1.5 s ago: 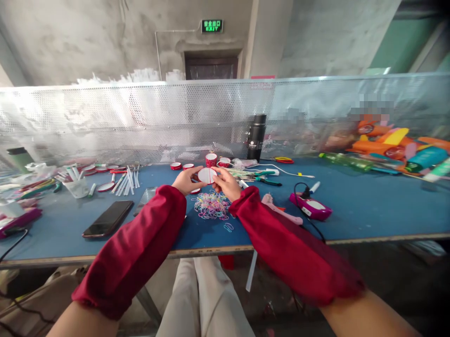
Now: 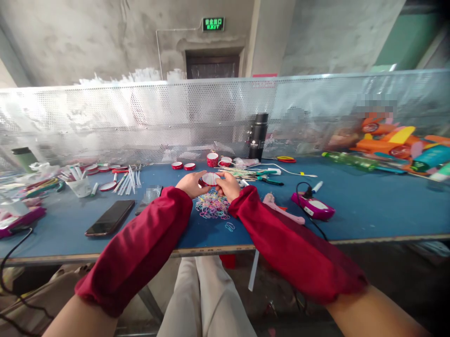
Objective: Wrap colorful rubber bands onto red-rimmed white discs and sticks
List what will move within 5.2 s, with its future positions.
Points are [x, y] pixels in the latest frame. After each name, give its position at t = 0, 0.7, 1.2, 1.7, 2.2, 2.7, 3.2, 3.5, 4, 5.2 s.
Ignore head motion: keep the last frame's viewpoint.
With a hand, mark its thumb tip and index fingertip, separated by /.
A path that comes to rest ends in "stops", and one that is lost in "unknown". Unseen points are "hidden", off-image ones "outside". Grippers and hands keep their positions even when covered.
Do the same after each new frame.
red-rimmed white disc: [210, 179] [211, 180] [211, 179] [211, 179] [211, 178] [204, 183] [202, 184] [202, 185] [202, 184] [201, 178]
left hand: [210, 188]/[210, 175] [207, 188]/[211, 177] [208, 187]/[212, 178] [208, 188]/[212, 176] [207, 187]/[208, 170] [197, 165]/[201, 174] [197, 164]/[198, 176] stops
right hand: [213, 180]/[215, 175] [215, 181]/[216, 175] [215, 181]/[215, 174] [214, 180]/[215, 174] [214, 179]/[215, 174] [208, 183]/[207, 177] [206, 185]/[205, 179] [206, 185]/[205, 179] [206, 185]/[205, 178] [206, 182]/[205, 174]

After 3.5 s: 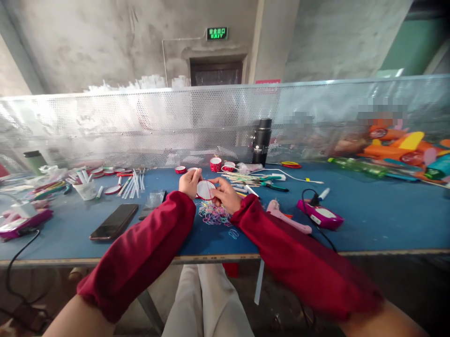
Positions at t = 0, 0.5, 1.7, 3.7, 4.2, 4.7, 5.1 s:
red-rimmed white disc: [205, 190] [205, 190] [204, 183] [204, 183] [205, 183] [205, 181] [210, 188]
right hand: [210, 190]/[209, 184] [210, 190]/[209, 184] [210, 187]/[209, 179] [209, 187]/[208, 181] [211, 186]/[208, 181] [214, 182]/[213, 172] [217, 180]/[216, 179]

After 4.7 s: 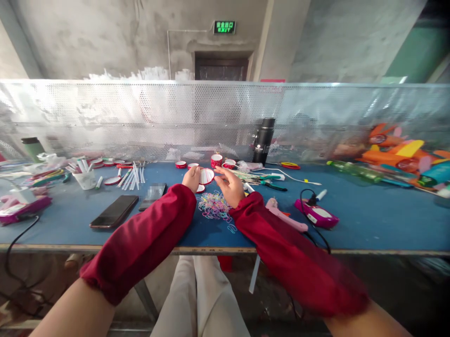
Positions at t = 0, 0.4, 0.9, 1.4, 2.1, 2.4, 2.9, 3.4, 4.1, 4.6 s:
red-rimmed white disc: [206, 176] [211, 183] [211, 183] [212, 183] [211, 185] [211, 188] [210, 189] [211, 186] [213, 180] [219, 181]
left hand: [200, 167]/[205, 171] [208, 170]/[212, 174] [207, 171]/[212, 173] [207, 171]/[211, 172] [211, 174]/[208, 176] [212, 177]/[207, 178] [213, 178]/[208, 179] [210, 173]/[211, 175] [211, 191]/[211, 173] [214, 187]/[215, 174]
right hand: [215, 177]/[214, 168] [218, 175]/[217, 174] [217, 176]/[217, 177] [218, 177]/[217, 177] [218, 177]/[217, 179] [217, 180]/[216, 182] [216, 181]/[217, 184] [218, 178]/[218, 181] [218, 179]/[218, 176] [220, 182]/[223, 184]

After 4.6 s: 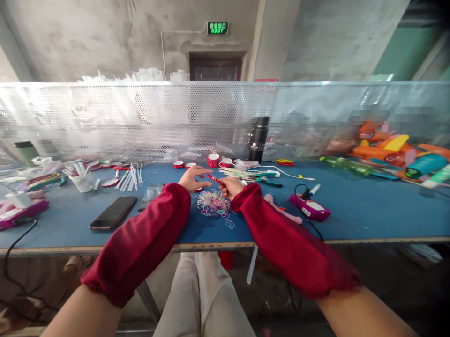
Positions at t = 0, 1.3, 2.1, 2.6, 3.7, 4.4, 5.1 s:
red-rimmed white disc: [216, 180] [211, 176] [211, 177] [212, 176] [205, 181] [214, 177] [211, 179]
small red-rimmed white disc: [198, 189] [198, 189] [198, 189] [198, 189] [198, 189] [197, 187] [195, 180]
left hand: [212, 185]/[212, 172] [207, 176]/[203, 179] [207, 176]/[205, 179] [207, 176]/[205, 178] [203, 173]/[202, 175] [194, 189]/[194, 186] [195, 176]/[196, 178]

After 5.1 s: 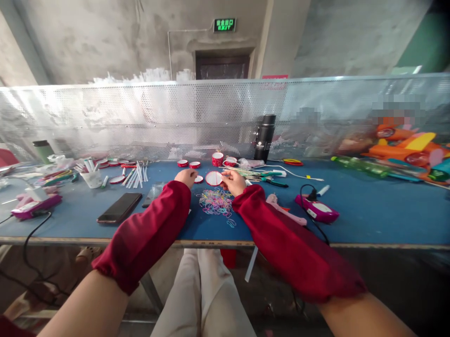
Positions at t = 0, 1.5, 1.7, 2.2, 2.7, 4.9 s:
red-rimmed white disc: [214, 178] [207, 184] [207, 187] [206, 185] [197, 178] [197, 179]
left hand: [199, 175]/[200, 177] [207, 180]/[207, 179] [207, 178]/[209, 178] [209, 177]/[209, 179] [195, 176]/[197, 176] [197, 196]/[199, 191]
right hand: [220, 177]/[222, 175] [213, 183]/[218, 182] [213, 183]/[218, 182] [212, 183]/[216, 180] [216, 176]/[220, 180] [223, 191]/[224, 192]

